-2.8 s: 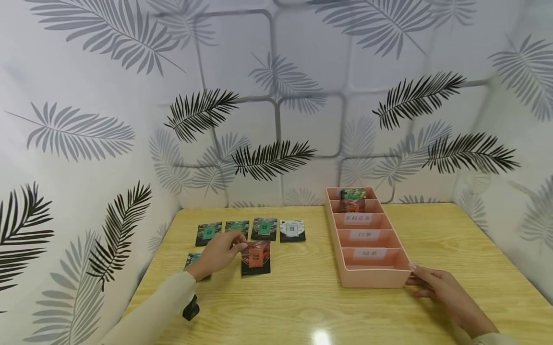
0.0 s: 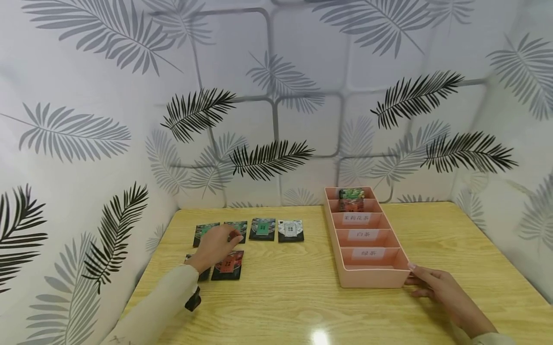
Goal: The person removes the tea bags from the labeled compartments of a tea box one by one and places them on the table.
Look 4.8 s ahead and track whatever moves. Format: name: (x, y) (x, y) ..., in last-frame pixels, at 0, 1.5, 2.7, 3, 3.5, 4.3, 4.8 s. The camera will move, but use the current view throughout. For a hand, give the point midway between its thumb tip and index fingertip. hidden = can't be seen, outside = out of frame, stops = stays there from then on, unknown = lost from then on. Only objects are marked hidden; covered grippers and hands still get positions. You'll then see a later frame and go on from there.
left hand: (247, 233) (295, 218) (330, 203) (336, 201) (335, 199) (342, 202) (344, 201)

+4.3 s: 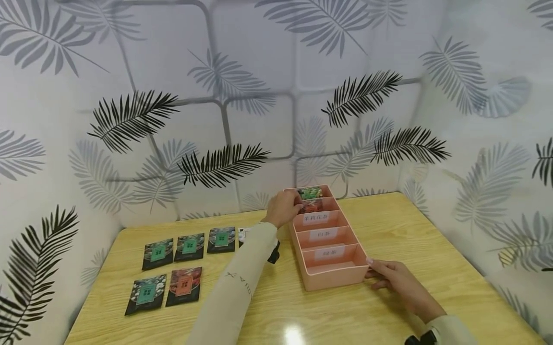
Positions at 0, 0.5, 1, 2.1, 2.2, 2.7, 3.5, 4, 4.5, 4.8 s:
red tea bag: (311, 207) (313, 206) (316, 206) (317, 206) (316, 205) (307, 204) (300, 206) (296, 218) (288, 225) (279, 230)
left hand: (301, 202) (304, 201) (305, 202) (308, 200) (307, 198) (300, 195) (290, 196) (284, 205) (276, 212) (268, 216)

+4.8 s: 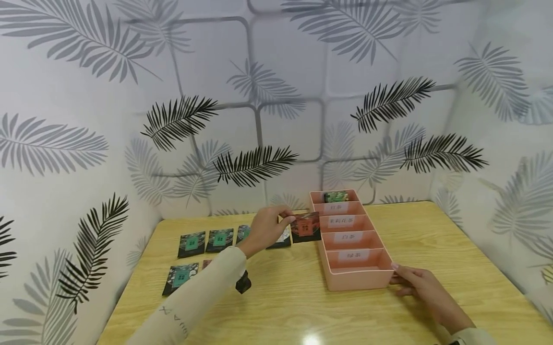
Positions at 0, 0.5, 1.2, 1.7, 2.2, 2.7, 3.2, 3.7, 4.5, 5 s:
red tea bag: (305, 228) (291, 239) (270, 253) (255, 259) (248, 264) (247, 269) stops
left hand: (295, 215) (282, 225) (263, 237) (250, 242) (244, 246) (243, 249) (242, 250) (242, 247) (257, 232) (275, 223)

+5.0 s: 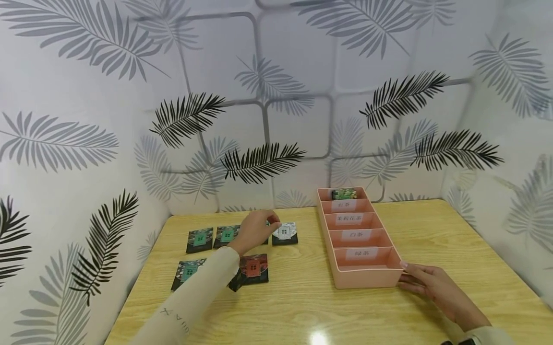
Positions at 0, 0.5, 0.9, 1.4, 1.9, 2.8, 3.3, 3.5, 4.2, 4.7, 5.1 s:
green tea bag: (344, 195) (344, 195) (344, 195) (344, 195) (344, 195) (345, 194) (346, 194) (346, 194) (343, 194) (337, 189) (333, 189)
left hand: (282, 220) (304, 213) (321, 207) (331, 200) (333, 196) (338, 193) (338, 194) (338, 194) (335, 193) (328, 183) (324, 182)

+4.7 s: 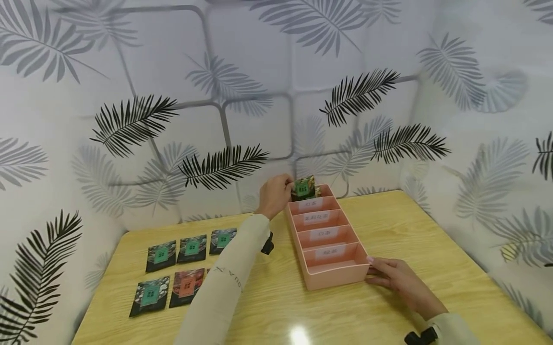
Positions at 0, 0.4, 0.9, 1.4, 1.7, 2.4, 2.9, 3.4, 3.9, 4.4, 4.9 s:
green tea bag: (302, 189) (299, 189) (289, 197) (283, 204) (277, 208) (270, 220) (265, 236) (261, 246) (261, 259) (260, 269) (259, 271)
left hand: (294, 183) (289, 182) (280, 187) (272, 193) (267, 196) (258, 209) (254, 222) (250, 231) (251, 242) (250, 249) (250, 252)

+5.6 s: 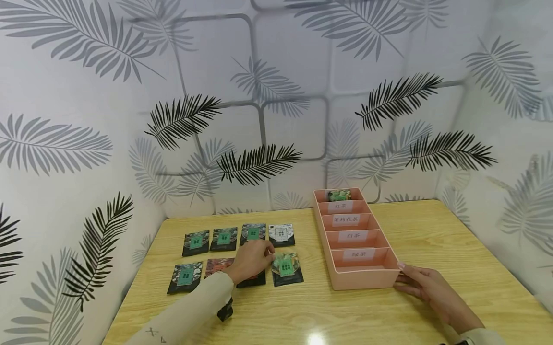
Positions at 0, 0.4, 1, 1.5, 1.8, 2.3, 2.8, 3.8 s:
left hand: (278, 249) (277, 246) (280, 234) (288, 224) (295, 217) (311, 209) (322, 197) (330, 191)

